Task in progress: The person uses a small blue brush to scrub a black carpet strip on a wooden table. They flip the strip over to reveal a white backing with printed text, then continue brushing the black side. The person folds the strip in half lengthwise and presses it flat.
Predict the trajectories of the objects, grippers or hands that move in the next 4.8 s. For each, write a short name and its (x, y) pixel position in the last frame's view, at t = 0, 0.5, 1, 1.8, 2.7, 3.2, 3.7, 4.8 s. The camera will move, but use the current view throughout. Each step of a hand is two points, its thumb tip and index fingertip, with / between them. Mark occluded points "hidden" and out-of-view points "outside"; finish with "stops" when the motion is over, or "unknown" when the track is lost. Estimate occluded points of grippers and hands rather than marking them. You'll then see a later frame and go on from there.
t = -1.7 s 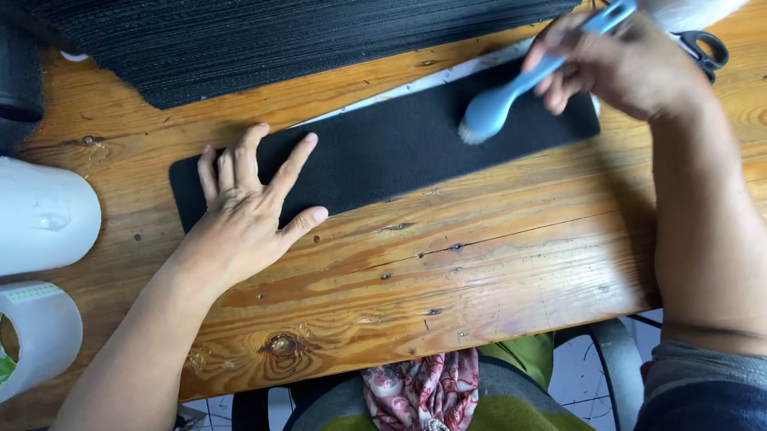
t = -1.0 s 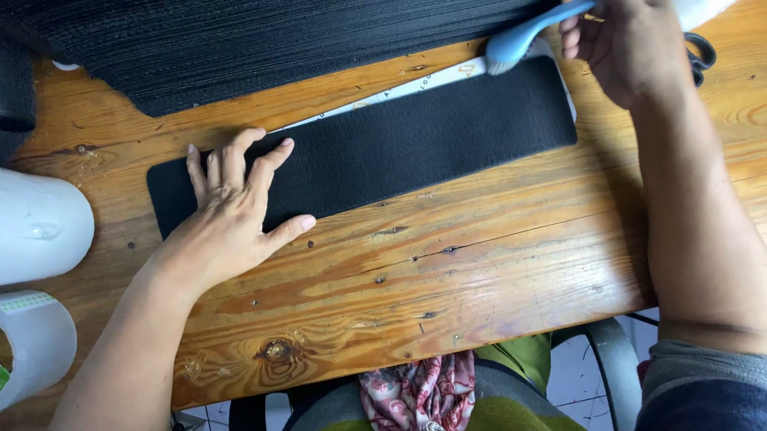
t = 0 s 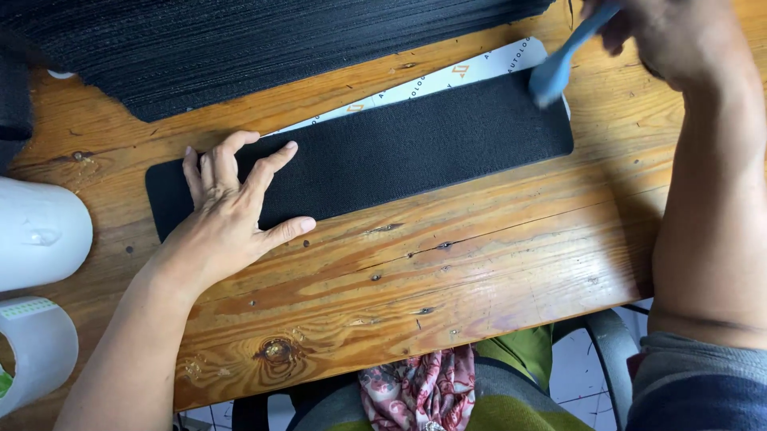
small blue brush: (574, 42) (606, 3) (568, 98) (576, 52) (563, 55) stops
black carpet strip: (362, 158) (361, 156) (354, 161) (353, 155) (349, 151) (341, 139) (338, 136) (333, 137)
left hand: (309, 224)/(291, 149) (307, 224)/(290, 148) (303, 232)/(289, 146) (288, 224)/(281, 148) (286, 219)/(269, 166) (278, 191)/(262, 162) (253, 187)/(226, 142) (223, 191)/(209, 142)
right hand: (618, 2)/(594, 32) (576, 28)/(555, 33) (492, 191)/(463, 120) (510, 79)/(520, 36) (486, 158)/(472, 125) (473, 128)/(454, 115) (484, 106)/(477, 99) (473, 120)/(464, 114)

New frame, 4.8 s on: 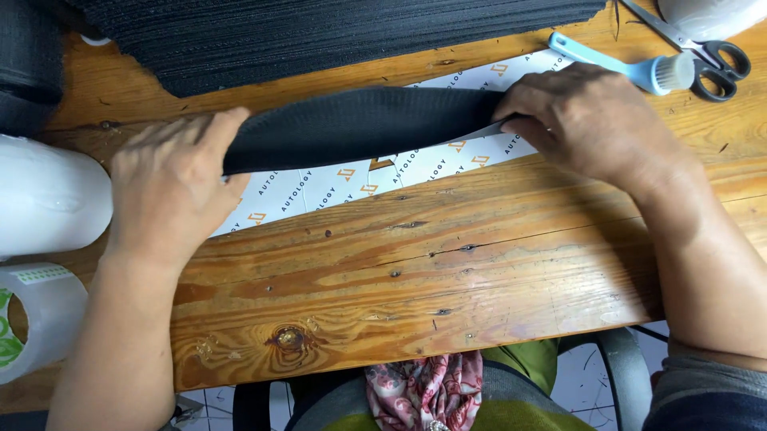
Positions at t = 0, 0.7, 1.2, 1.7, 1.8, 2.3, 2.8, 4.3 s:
black carpet strip: (366, 127) (357, 129) (354, 133) (350, 136) (353, 136) (349, 136) (354, 135) (384, 125)
left hand: (248, 173)/(241, 122) (279, 181)/(254, 122) (283, 171)/(250, 147) (290, 185)/(264, 139) (291, 185)/(269, 140) (285, 176)/(256, 142) (280, 175)/(254, 133) (265, 158)/(275, 118)
right hand: (509, 121)/(501, 115) (525, 113)/(527, 67) (536, 103)/(546, 89) (531, 111)/(551, 92) (540, 103)/(558, 90) (540, 110)/(539, 98) (548, 106)/(550, 76) (497, 127)/(511, 83)

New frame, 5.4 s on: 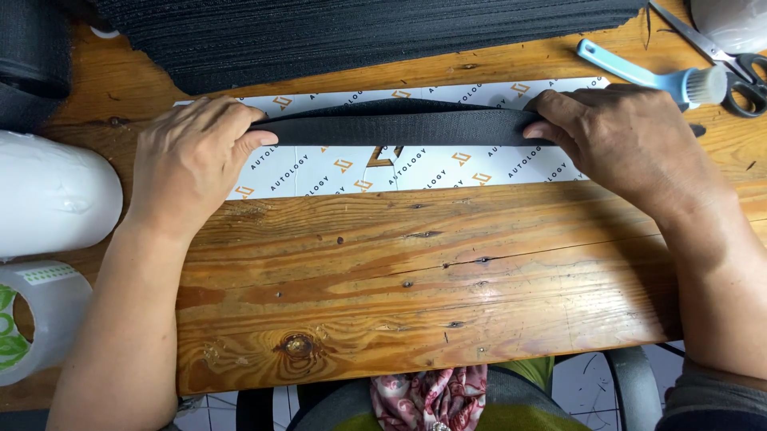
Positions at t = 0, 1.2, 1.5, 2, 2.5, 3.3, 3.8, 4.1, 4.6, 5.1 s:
black carpet strip: (407, 126) (410, 151) (424, 159) (426, 153) (426, 148) (406, 139) (390, 129) (386, 126) (392, 125) (422, 157)
left hand: (277, 135)/(249, 124) (314, 172)/(304, 151) (347, 182)/(347, 154) (335, 170)/(347, 143) (331, 172)/(326, 150) (279, 169)/(277, 131) (267, 154)/(255, 120) (268, 148)/(259, 113) (275, 148)/(258, 114) (312, 173)/(312, 139)
right hand: (531, 125)/(562, 117) (501, 157)/(510, 115) (455, 174)/(467, 132) (446, 167)/(462, 135) (450, 155)/(468, 136) (528, 149)/(536, 104) (563, 154)/(577, 98) (556, 154)/(575, 123) (568, 134)/(594, 101) (499, 176)/(501, 118)

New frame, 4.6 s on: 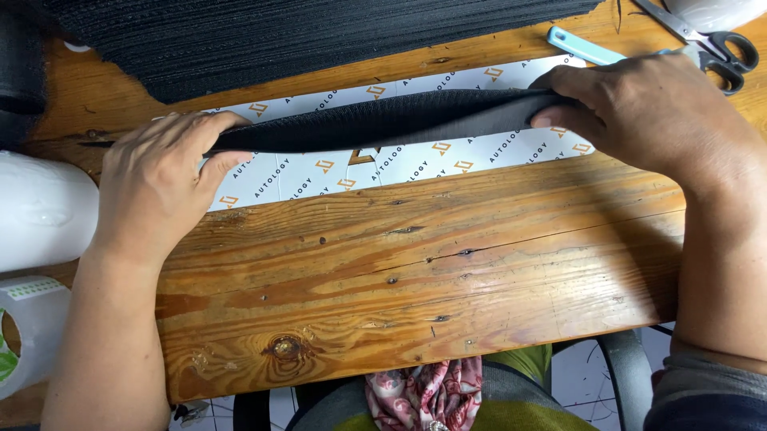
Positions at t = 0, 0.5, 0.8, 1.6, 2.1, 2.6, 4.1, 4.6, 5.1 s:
black carpet strip: (366, 125) (397, 154) (407, 123) (410, 126) (416, 148) (417, 133) (399, 123) stops
left hand: (251, 153)/(231, 120) (288, 176)/(285, 143) (264, 165)/(247, 124) (251, 172)/(254, 112) (288, 170)/(287, 149) (286, 158)/(277, 140) (273, 147)/(255, 129) (273, 145)/(257, 127) (266, 144)/(246, 125)
right hand: (542, 124)/(566, 90) (474, 169)/(472, 111) (495, 123)/(513, 99) (494, 130)/(500, 91) (457, 163)/(455, 112) (447, 137)/(455, 113) (471, 116)/(474, 91) (470, 110)/(469, 89) (469, 118)/(473, 85)

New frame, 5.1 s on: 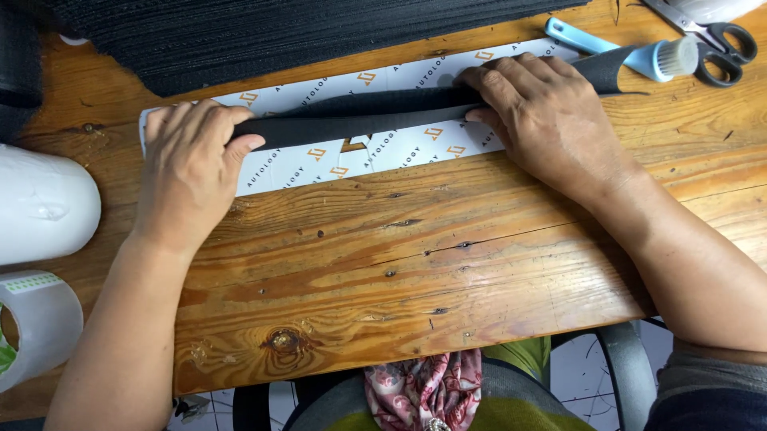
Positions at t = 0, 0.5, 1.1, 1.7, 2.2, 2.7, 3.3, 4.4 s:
black carpet strip: (395, 111) (378, 110) (378, 105) (383, 94) (380, 92) (379, 92) (376, 91) (394, 119)
left hand: (265, 136)/(244, 118) (254, 135)/(231, 119) (246, 132)/(224, 114) (247, 124)/(223, 112) (248, 123)/(220, 111) (247, 143)/(221, 104) (242, 137)/(215, 107) (264, 206)/(237, 92)
right hand: (467, 110)/(472, 76) (490, 120)/(512, 71) (535, 90)/(547, 62) (542, 75)/(566, 52) (541, 74)/(564, 51) (542, 88)/(558, 46) (537, 74)/(559, 49) unknown

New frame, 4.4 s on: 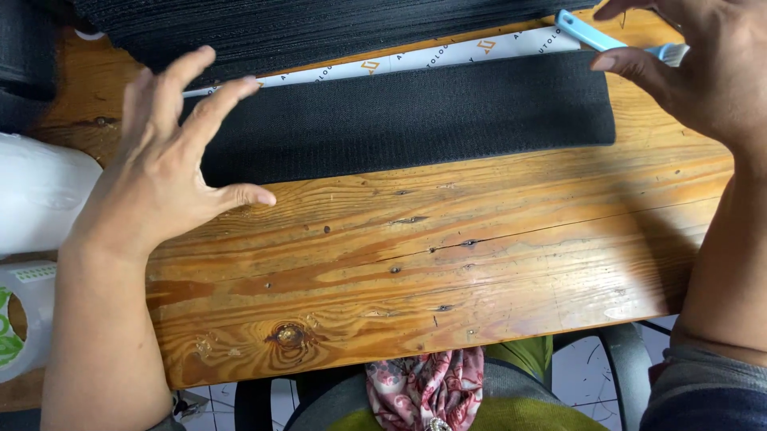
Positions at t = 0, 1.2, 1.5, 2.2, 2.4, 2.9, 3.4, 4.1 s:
black carpet strip: (401, 119) (384, 104) (382, 103) (378, 96) (377, 97) (374, 81) (376, 96) (377, 100)
left hand: (272, 202)/(249, 89) (237, 134)/(233, 130) (235, 133)/(233, 130) (218, 141)/(210, 128) (214, 123)/(199, 113) (211, 106)/(199, 96) (212, 146)/(202, 136) (217, 154)/(212, 143)

